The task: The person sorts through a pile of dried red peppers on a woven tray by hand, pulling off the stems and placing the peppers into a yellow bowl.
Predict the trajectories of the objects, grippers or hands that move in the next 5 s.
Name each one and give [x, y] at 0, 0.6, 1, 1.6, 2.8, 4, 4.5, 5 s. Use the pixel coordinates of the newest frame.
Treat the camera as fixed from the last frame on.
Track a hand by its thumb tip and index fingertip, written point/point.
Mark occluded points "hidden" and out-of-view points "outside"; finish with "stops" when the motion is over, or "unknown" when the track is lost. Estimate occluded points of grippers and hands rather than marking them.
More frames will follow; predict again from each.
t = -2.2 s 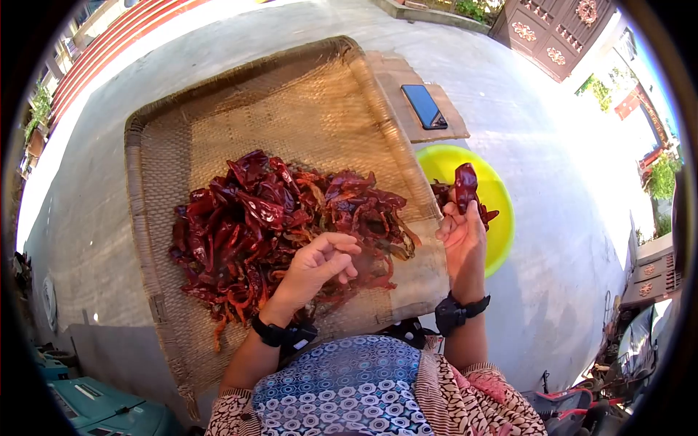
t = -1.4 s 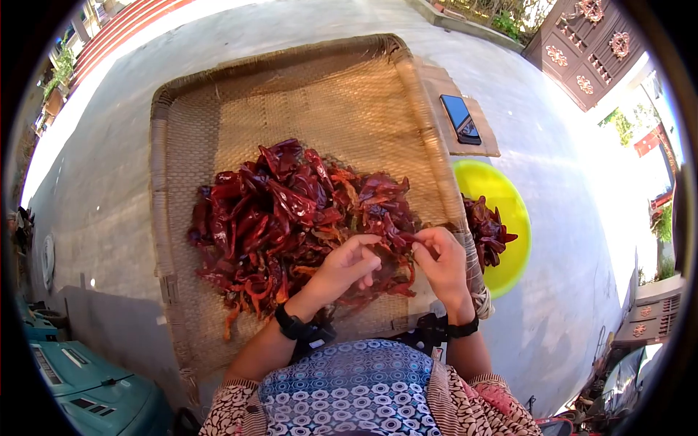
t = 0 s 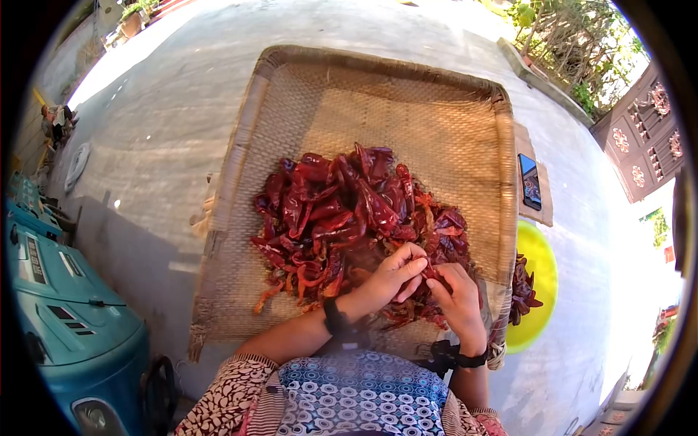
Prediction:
broad dried red pepper: hidden [346, 224] [346, 225] [435, 262] hidden hidden hidden hidden
flat dried red pepper: hidden hidden hidden hidden [395, 277] [413, 276] [534, 260] hidden
dark red dried pepper: hidden hidden hidden hidden hidden hidden [366, 242] [398, 282]
left hand: [424, 261]/[425, 263] [353, 235]/[344, 215] [337, 230]/[338, 215] [387, 248]/[382, 241] [398, 257]/[388, 241] [411, 273]/[409, 268] [366, 251]/[367, 229] [396, 267]/[386, 259]
right hand: [430, 283]/[435, 269] [526, 266]/[515, 254] [442, 277]/[437, 268] [429, 285]/[422, 280] [398, 291]/[400, 273] [408, 296]/[410, 279] [530, 274]/[517, 260] [398, 299]/[400, 277]

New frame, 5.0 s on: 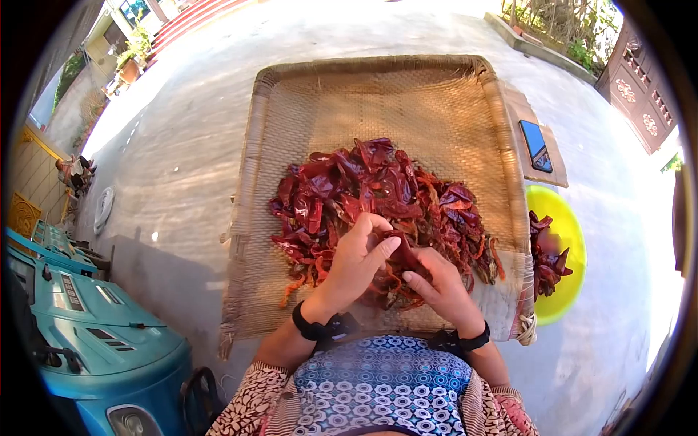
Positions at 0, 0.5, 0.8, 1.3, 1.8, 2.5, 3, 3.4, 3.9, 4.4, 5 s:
dark red dried pepper: [402, 254] [461, 226] hidden hidden hidden hidden hidden hidden hidden hidden hidden
wrinkled dried red pepper: hidden hidden [315, 170] [395, 235] [419, 249] hidden hidden hidden hidden hidden hidden
dark red dried pepper: hidden hidden hidden hidden hidden hidden hidden [283, 189] [388, 263] [522, 209] hidden
left hand: [396, 238]/[387, 232] [363, 221]/[352, 200] [325, 197]/[321, 180] [386, 240]/[385, 232] [385, 228]/[387, 226] [327, 217]/[325, 208] [329, 246]/[324, 233] [291, 205]/[289, 198] [367, 271]/[367, 257] [320, 232]/[315, 222] [296, 231]/[291, 215]
right hand: [407, 272]/[406, 250] [463, 248]/[452, 244] [534, 227]/[521, 213] [414, 251]/[414, 230] [431, 251]/[427, 253] [482, 232]/[466, 223] [449, 248]/[442, 241] [521, 235]/[501, 219] [396, 264]/[394, 261] [530, 224]/[519, 219] [442, 253]/[434, 244]

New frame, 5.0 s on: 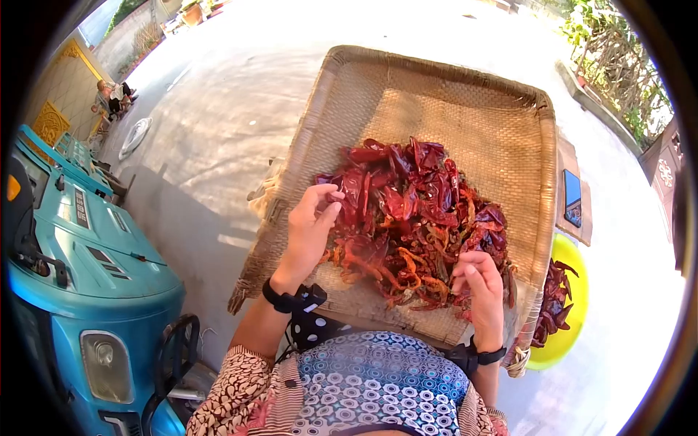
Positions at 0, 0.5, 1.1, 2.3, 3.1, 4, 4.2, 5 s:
slender dried red pepper: [333, 202] [429, 251] hidden hidden hidden hidden hidden hidden
glossy dried red pepper: hidden hidden [373, 184] [435, 270] hidden hidden hidden hidden
long dried red pepper: hidden hidden hidden hidden [383, 167] [582, 280] [567, 264] [567, 264]
purplish dried pepper: hidden hidden hidden hidden hidden [401, 163] [406, 167] [436, 255]
left hand: [337, 206]/[337, 189] [387, 245]/[388, 231] [367, 201]/[354, 178] [420, 262]/[430, 257] [375, 181]/[374, 165] [406, 173]/[401, 153] [398, 162]/[404, 154] [418, 256]/[420, 230]
right hand: [468, 266]/[464, 256] [437, 264]/[429, 270] [519, 261]/[512, 252] [443, 278]/[446, 260] [525, 267]/[519, 254] [570, 285]/[563, 269] [551, 280]/[544, 268] [455, 259]/[455, 251]

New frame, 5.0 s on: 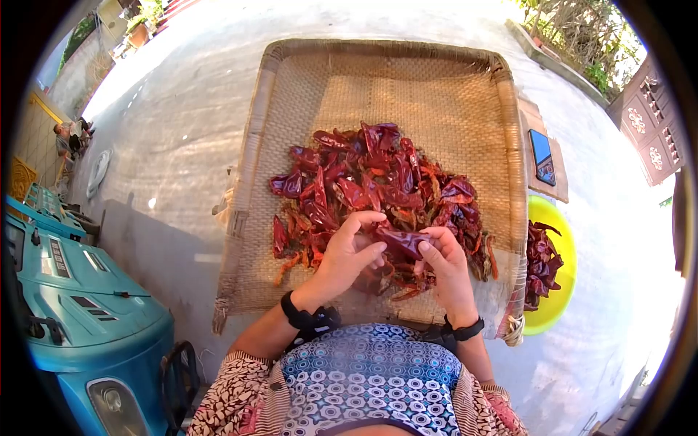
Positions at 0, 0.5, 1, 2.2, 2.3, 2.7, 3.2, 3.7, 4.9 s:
glossy dark red dried pepper: hidden hidden hidden [384, 243] [392, 248] [421, 252] hidden hidden hidden
tapered dried red pepper: hidden hidden hidden hidden hidden [377, 238] [399, 266] [407, 271] hidden
left hand: [384, 246]/[382, 218] [385, 241]/[378, 229] [385, 252]/[386, 243] [379, 253]/[378, 245] [390, 259]/[390, 254] [379, 243]/[386, 240] [399, 268]/[401, 267] [399, 277]/[398, 264] [341, 233]/[340, 221]
right hand: [425, 242]/[423, 233] [515, 242]/[499, 228] [402, 273]/[400, 271] [407, 262]/[405, 246] [406, 262]/[403, 250] [445, 248]/[435, 248] [471, 250]/[459, 240] [425, 267]/[422, 260] [524, 249]/[516, 235]

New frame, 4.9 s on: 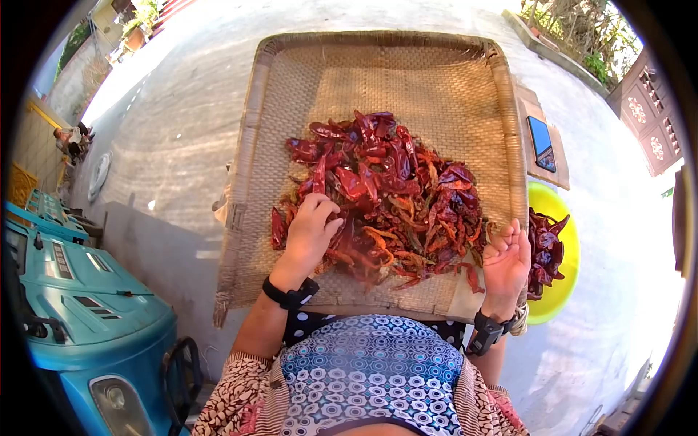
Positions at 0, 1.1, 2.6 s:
purplish dried pepper: [332, 218] [392, 255] hidden
left hand: [338, 222]/[336, 210] [369, 237]/[381, 232] [328, 203]/[316, 184]
right hand: [524, 235]/[516, 220] [405, 258]/[400, 254] [499, 229]/[492, 223]

